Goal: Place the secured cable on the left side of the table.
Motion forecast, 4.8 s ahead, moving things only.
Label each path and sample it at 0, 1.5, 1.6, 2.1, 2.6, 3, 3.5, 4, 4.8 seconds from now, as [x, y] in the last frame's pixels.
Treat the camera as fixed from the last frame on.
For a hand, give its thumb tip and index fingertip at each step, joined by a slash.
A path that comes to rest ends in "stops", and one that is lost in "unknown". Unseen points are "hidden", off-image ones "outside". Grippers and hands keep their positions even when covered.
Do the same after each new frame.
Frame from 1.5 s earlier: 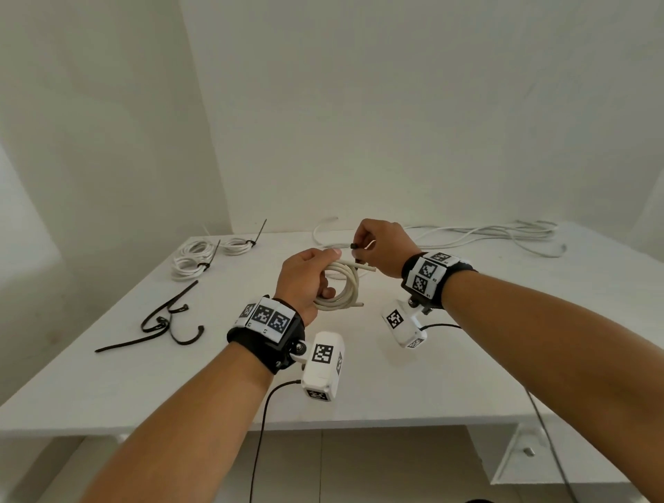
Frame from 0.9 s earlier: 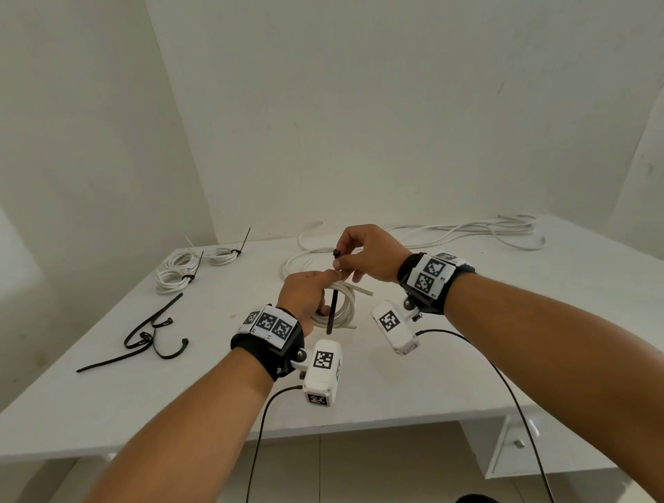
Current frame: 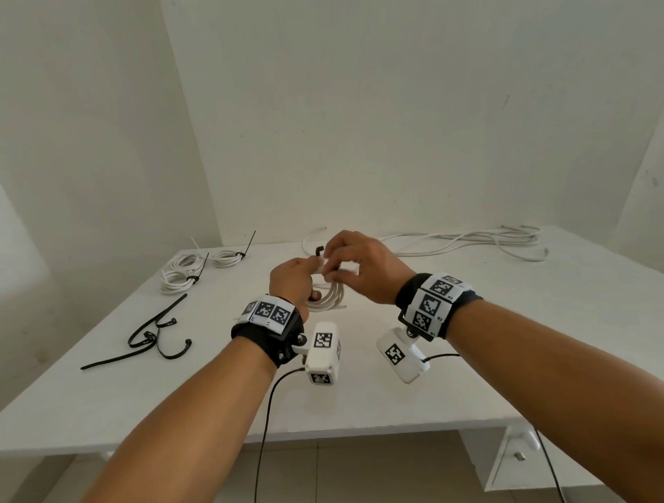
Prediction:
coiled white cable: [326, 294] [321, 293] [322, 293] [321, 299] [332, 304] [335, 299] [335, 298] [335, 297] [313, 302]
black zip tie: [320, 254] [323, 265] [324, 265] [333, 278] [337, 281] [336, 267] [335, 263] [341, 261] [318, 277]
left hand: [319, 260]/[320, 268] [314, 260]/[312, 266] [315, 261]/[313, 267] [326, 265]/[321, 273] [338, 270]/[338, 275] [326, 265]/[339, 273] [325, 265]/[325, 276] [345, 277]/[338, 275] [324, 288]/[318, 284]
right hand: [326, 277]/[326, 274] [324, 257]/[322, 259] [326, 257]/[323, 261] [334, 262]/[330, 269] [335, 257]/[341, 266] [351, 236]/[352, 246] [337, 254]/[337, 250] [338, 244]/[337, 254] [323, 254]/[322, 279]

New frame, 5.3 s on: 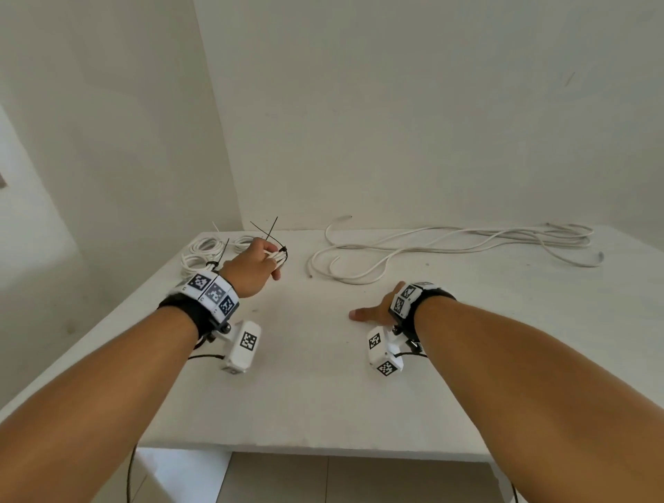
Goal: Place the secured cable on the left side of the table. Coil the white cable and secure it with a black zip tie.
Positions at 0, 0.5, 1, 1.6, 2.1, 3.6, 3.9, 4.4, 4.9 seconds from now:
coiled white cable: [272, 255] [265, 251] [261, 252] [252, 258] [245, 264] stops
black zip tie: [278, 245] [266, 242] [258, 246] stops
white cable: [358, 278] [358, 278] [358, 278] [358, 278] [358, 278] [393, 250] [397, 215] [381, 277] [384, 275]
left hand: [273, 259]/[276, 253] [261, 259]/[260, 252] [259, 259]/[256, 258] [315, 278]/[303, 271] [303, 260]/[299, 265] [384, 255]/[385, 270] [380, 214]/[388, 221] [375, 240]/[379, 258] [369, 275]/[365, 288]
right hand: [345, 316]/[388, 330] [354, 311]/[405, 282] [362, 310]/[399, 307] [355, 312]/[395, 306] [356, 312]/[397, 297] [399, 230]/[405, 245] [422, 236]/[413, 250] [381, 294]/[391, 310] [381, 278]/[387, 279]

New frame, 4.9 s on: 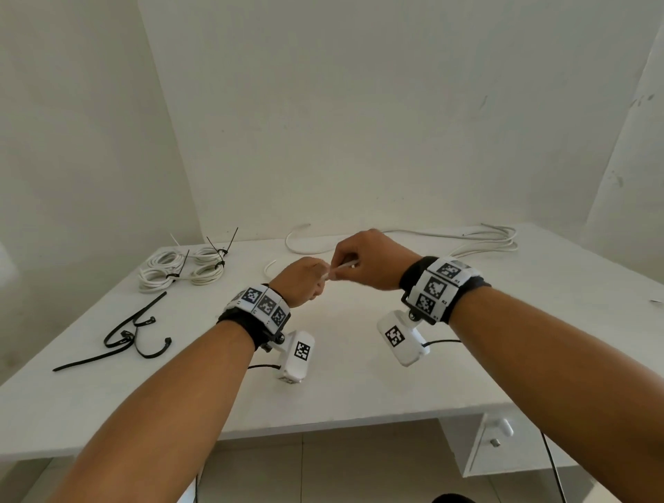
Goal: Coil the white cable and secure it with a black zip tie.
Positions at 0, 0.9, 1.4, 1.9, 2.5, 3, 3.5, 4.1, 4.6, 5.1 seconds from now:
white cable: [334, 270] [332, 246] [325, 281] [339, 265] [330, 232] [312, 238] [316, 241] [312, 240] [296, 238] [255, 215]
left hand: [322, 272]/[318, 283] [314, 209]/[314, 223] [321, 236]/[321, 251] [331, 254]/[332, 280] [312, 215]/[324, 232] [275, 185]/[284, 196] [316, 228]/[309, 240] [327, 244]/[298, 251] [310, 239]/[282, 248] [246, 211]/[233, 229]
right hand: [330, 272]/[336, 273] [343, 248]/[333, 262] [330, 283]/[327, 286] [347, 261]/[354, 259] [339, 247]/[343, 265] [346, 279]/[339, 285] [338, 262]/[334, 269] [364, 271]/[361, 245] [377, 255]/[376, 259] [385, 272]/[387, 271]

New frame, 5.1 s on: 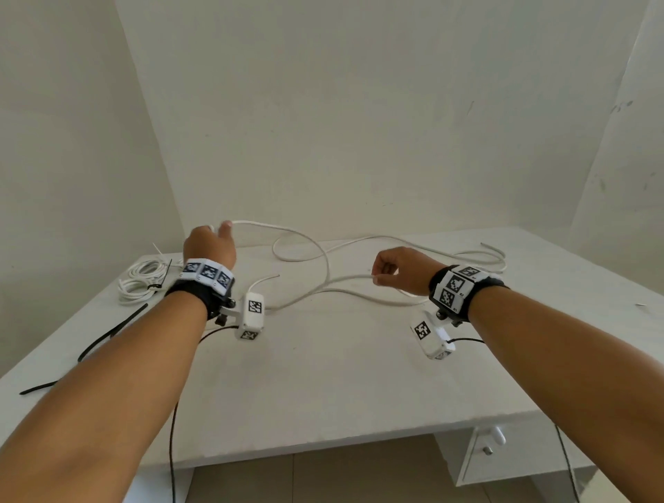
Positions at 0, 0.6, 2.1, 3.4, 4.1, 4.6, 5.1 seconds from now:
white cable: [239, 223] [297, 238] [297, 224] [311, 240] [258, 279] [105, 327] [26, 369]
black zip tie: [121, 375] [121, 375] [121, 375] [121, 375] [121, 375] [105, 370] [92, 366]
left hand: [230, 219]/[217, 238] [301, 230]/[288, 259] [309, 220]/[304, 235] [285, 209]/[300, 251] [245, 239]/[247, 254] [86, 296]/[83, 306] [1, 343]/outside
right hand: [374, 280]/[376, 280] [320, 243]/[310, 225] [307, 274]/[317, 285] [317, 236]/[303, 215] [262, 256]/[248, 253] [130, 310]/[150, 322] [122, 374]/[125, 357]

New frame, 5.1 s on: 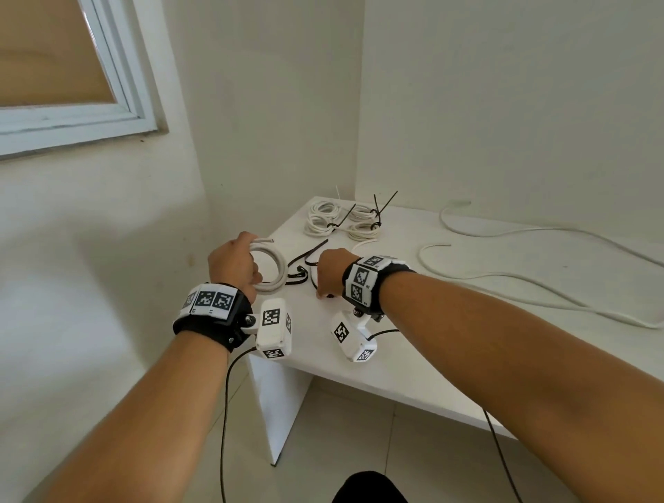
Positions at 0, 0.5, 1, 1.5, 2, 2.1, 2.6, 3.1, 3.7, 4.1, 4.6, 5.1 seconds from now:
white cable: [267, 267] [355, 261] [514, 278] [514, 290] [486, 279] [490, 283] [511, 289] [498, 279] [496, 278] [501, 274] [507, 274] [509, 279]
black zip tie: [314, 280] [402, 261] [538, 239] [521, 267] [491, 259] [497, 256] [533, 261] [527, 257] [527, 271] [533, 272] stops
left hand: [255, 241]/[252, 248] [345, 231]/[339, 239] [508, 246]/[511, 253] [514, 254]/[513, 263] [479, 248]/[481, 255] [482, 249]/[484, 257] [527, 252]/[528, 258] [505, 243]/[504, 252] [506, 249]/[502, 257] [519, 253]/[515, 259] [526, 256]/[524, 260] [528, 260]/[528, 259]
right hand: [319, 294]/[329, 280] [421, 254]/[426, 266] [526, 254]/[526, 254] [524, 260]/[525, 260] [497, 285]/[494, 272] [505, 267]/[503, 262] [536, 245]/[535, 248] [550, 237]/[555, 234] [531, 253]/[523, 258] [532, 256]/[534, 259] [541, 252]/[551, 258] [537, 262]/[526, 261]

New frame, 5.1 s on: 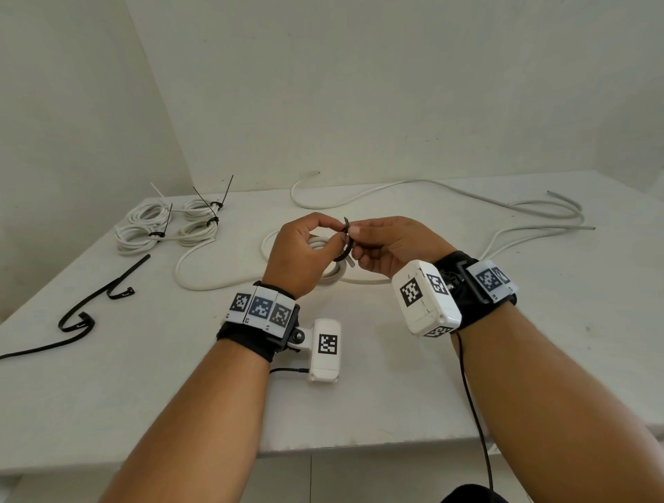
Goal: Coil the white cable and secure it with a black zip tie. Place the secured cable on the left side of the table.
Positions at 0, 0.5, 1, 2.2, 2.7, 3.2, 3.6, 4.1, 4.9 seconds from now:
white cable: [330, 260] [333, 263] [348, 272] [181, 224] [179, 249] [200, 261] [202, 264] [189, 271] [141, 300]
black zip tie: [347, 247] [352, 250] [357, 233] [176, 192] [182, 236] [204, 249] [207, 252] [200, 257] [178, 276]
long white cable: [206, 288] [206, 288] [206, 288] [206, 288] [206, 288] [206, 288] [206, 288] [284, 221] [386, 213]
left hand: [344, 234]/[343, 233] [346, 235]/[349, 232] [346, 229]/[346, 245] [166, 203]/[177, 197] [179, 247]/[184, 242] [200, 277]/[199, 264] [210, 271]/[197, 261] [273, 208]/[277, 238] [375, 207]/[380, 251]
right hand: [350, 235]/[343, 235] [353, 224]/[347, 228] [367, 200]/[364, 213] [229, 307]/[245, 252] [282, 312]/[303, 254] [309, 306]/[333, 249] [332, 276]/[341, 260] [323, 207]/[328, 212] [385, 184]/[383, 199]

